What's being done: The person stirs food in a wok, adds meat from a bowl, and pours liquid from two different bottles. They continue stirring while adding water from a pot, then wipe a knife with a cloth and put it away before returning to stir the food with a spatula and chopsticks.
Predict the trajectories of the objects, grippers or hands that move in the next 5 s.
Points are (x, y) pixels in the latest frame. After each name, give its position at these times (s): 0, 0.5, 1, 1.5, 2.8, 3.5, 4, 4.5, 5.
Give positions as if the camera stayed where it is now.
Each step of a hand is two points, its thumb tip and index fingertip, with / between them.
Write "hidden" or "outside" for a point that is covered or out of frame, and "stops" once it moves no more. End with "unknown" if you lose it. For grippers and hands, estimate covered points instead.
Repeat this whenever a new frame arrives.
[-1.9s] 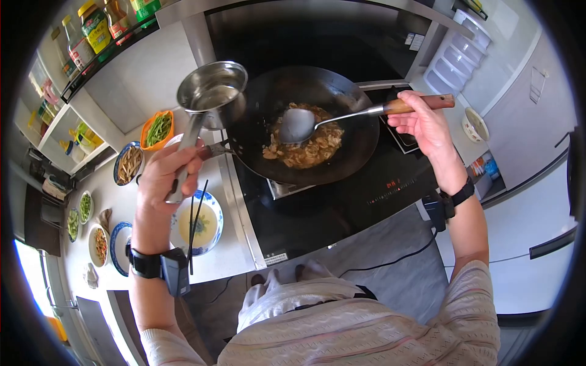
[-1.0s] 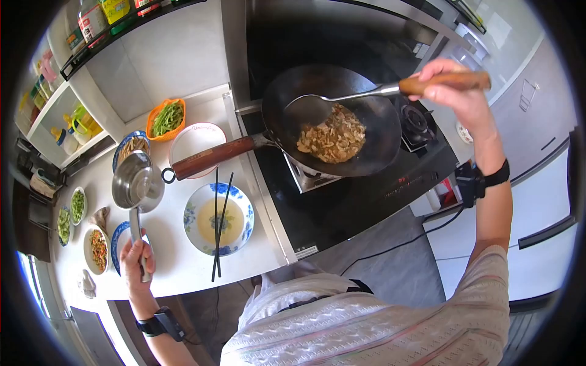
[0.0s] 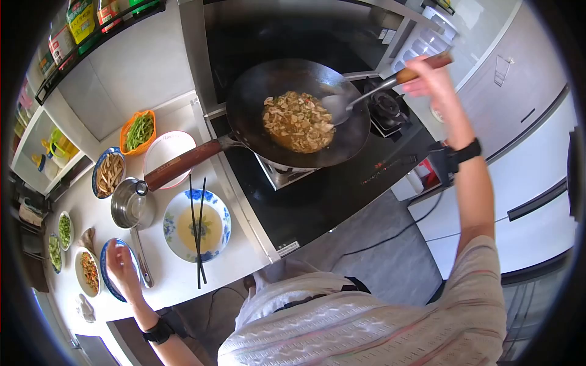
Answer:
metal spatula with wooden handle: (375, 90) (337, 85) (382, 87) (333, 73) (323, 76) (388, 77) (357, 64) (316, 81) (318, 68)
left hand: (123, 248)/(115, 240) (143, 193)/(135, 178) (148, 187)/(139, 174) stops
right hand: (409, 61)/(409, 65) (382, 66)/(379, 65) (414, 49)/(415, 54) (363, 55)/(361, 55) (368, 33)/(359, 33) (414, 34)/(412, 37) (381, 43)/(380, 43) (358, 76)/(355, 72) (347, 31)/(344, 33)

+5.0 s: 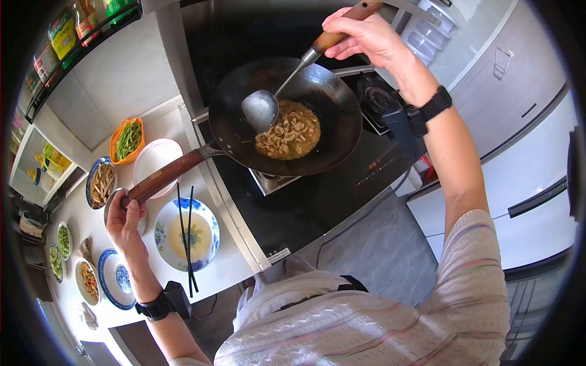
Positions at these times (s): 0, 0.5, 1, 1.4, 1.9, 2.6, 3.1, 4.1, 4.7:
metal spatula with wooden handle: (298, 70) (341, 113) (388, 93) (344, 72) (304, 90) (324, 86) (351, 96) (316, 85) (252, 178)
left hand: (133, 202)/(124, 190) (131, 203)/(122, 191) (131, 210)/(119, 195) (132, 236)/(116, 221) (142, 278)/(124, 265) (152, 294)/(136, 283) (156, 305)/(141, 295) (140, 324)/(129, 320) (108, 322)/(105, 319)
right hand: (329, 25)/(326, 28) (397, 93)/(392, 96) (431, 61)/(428, 63) (375, 54)/(373, 52) (347, 81)/(344, 75) (366, 51)/(360, 52) (407, 75)/(400, 69) (374, 89)/(371, 81) (277, 192)/(263, 183)

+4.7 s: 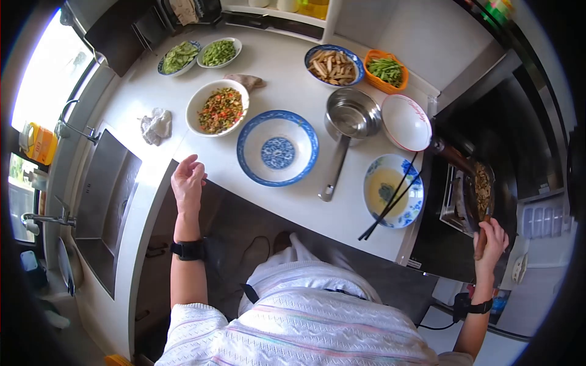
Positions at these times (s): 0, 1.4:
empty blue-rimmed patterned bowl: (277, 148) (163, 212)
left hand: (201, 164)/(197, 156) (146, 230)/(149, 218)
right hand: (481, 235)/(485, 226) (422, 227)/(417, 204)

